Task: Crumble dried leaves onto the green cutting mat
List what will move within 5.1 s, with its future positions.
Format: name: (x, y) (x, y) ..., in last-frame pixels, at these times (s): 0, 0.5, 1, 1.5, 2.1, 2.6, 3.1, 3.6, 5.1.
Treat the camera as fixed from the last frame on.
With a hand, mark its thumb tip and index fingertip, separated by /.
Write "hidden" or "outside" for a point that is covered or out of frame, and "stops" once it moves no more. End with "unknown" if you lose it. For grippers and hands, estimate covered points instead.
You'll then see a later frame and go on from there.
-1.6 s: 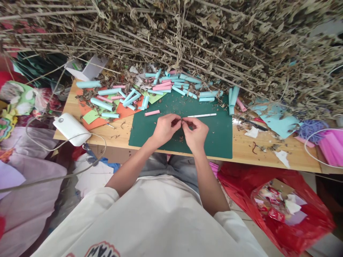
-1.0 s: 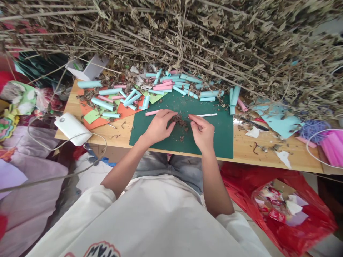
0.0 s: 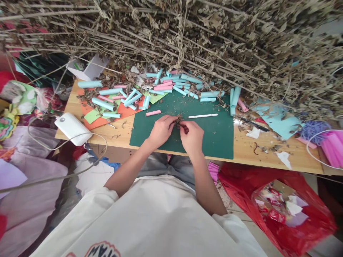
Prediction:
left hand: (173, 123)/(178, 119) (171, 119)/(177, 115) (183, 122)/(184, 119) (182, 121)/(182, 118) (182, 123)/(183, 121) (182, 122)/(181, 119) (180, 122)/(180, 120) (173, 119)/(178, 118) (178, 120)/(182, 117)
right hand: (183, 127)/(178, 124) (183, 124)/(179, 121) (185, 122)/(184, 121) (186, 120)/(186, 118) (183, 123)/(184, 121) (184, 122)/(185, 118) (186, 122)/(186, 121) (186, 121)/(183, 119) (184, 120)/(185, 117)

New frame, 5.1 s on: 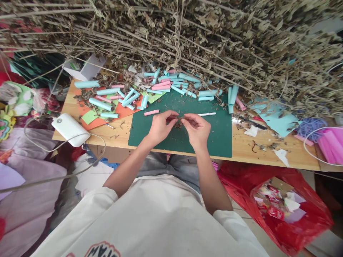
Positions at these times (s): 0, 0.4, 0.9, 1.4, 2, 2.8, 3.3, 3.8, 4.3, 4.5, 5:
pink paper tube: (151, 112) (151, 112) (151, 112) (151, 112) (151, 112) hidden hidden hidden (160, 109) (161, 108) (169, 114)
left hand: (177, 119)/(180, 117) (180, 121)/(182, 122) (180, 122)/(181, 119) (175, 118)/(179, 116) (171, 120)/(177, 117) (165, 117)/(166, 114) (171, 116)/(170, 114) (172, 117)/(171, 115) (158, 103)/(160, 107) (160, 102)/(163, 106) (171, 107)/(170, 111)
right hand: (183, 120)/(184, 117) (182, 121)/(180, 121) (182, 121)/(182, 118) (184, 119)/(184, 118) (185, 121)/(181, 119) (184, 122)/(181, 122) (186, 118)/(188, 118) (180, 108)/(181, 107) (186, 114)/(186, 113) (177, 121)/(179, 114) (174, 123)/(174, 118)

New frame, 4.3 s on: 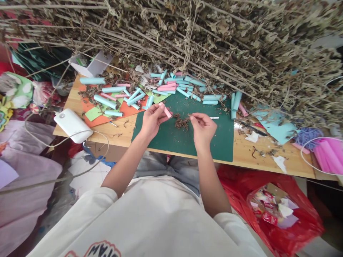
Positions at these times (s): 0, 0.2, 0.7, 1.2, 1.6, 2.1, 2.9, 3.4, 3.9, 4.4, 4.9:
pink paper tube: (166, 110) (167, 109) (176, 115) (178, 116) (175, 116) (175, 116) (178, 119) (176, 119) (167, 116) (171, 114) (172, 114)
thin white stick: (213, 118) (213, 118) (213, 118) (213, 118) (213, 118) (213, 118) (213, 118) (213, 118) (213, 118) (207, 114) (186, 127)
left hand: (164, 104)/(165, 108) (167, 103)/(169, 108) (177, 109)/(176, 113) (181, 112)/(179, 114) (175, 109)/(180, 112) (175, 107)/(180, 117) (178, 112)/(182, 121) (176, 111)/(180, 119) (167, 108)/(170, 112) (169, 109)/(172, 110) (170, 107)/(175, 108)
right hand: (191, 116)/(191, 115) (182, 123)/(184, 116) (180, 125)/(180, 120) (181, 125)/(181, 123) (180, 125)/(176, 125) (177, 130)/(181, 119) (181, 131)/(185, 125) (179, 130)/(183, 121) (242, 125)/(241, 120) (206, 118)/(205, 115) (185, 132)/(181, 127)

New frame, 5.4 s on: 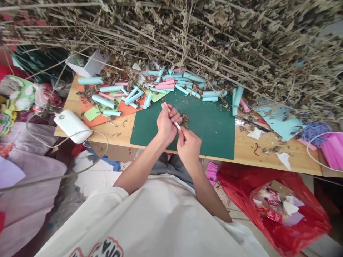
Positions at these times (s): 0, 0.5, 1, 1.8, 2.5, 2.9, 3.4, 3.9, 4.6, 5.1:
left hand: (165, 100)/(172, 108) (161, 101)/(168, 108) (164, 100)/(171, 109) (168, 102)/(172, 114) (163, 103)/(168, 109) (162, 106)/(168, 110) stops
right hand: (180, 131)/(177, 128) (179, 132)/(176, 128) (178, 130)/(174, 126) (175, 130)/(169, 133) (177, 131)/(177, 125) (179, 131)/(178, 124) (177, 132)/(176, 126) (176, 131)/(172, 129) (177, 133)/(174, 129) (179, 132)/(177, 127)

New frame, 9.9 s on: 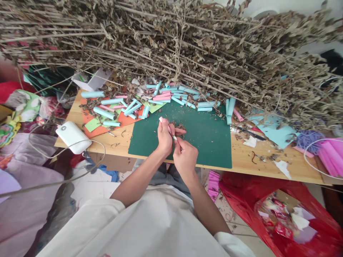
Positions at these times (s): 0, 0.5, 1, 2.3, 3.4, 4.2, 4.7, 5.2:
pink paper tube: (165, 125) (165, 125) (161, 117) (162, 124) (173, 126) stops
thin white stick: (175, 139) (174, 140) (198, 135) stops
left hand: (165, 117)/(170, 126) (166, 117)/(170, 124) (164, 115)/(167, 117) (164, 125)/(164, 121) (174, 128)/(177, 123) stops
right hand: (177, 141)/(174, 138) (174, 140)/(169, 140) (200, 138)/(198, 133) (188, 130)/(185, 127) (190, 125)/(192, 124) (183, 127)/(179, 127) (181, 126)/(179, 125) (181, 127)/(181, 123)

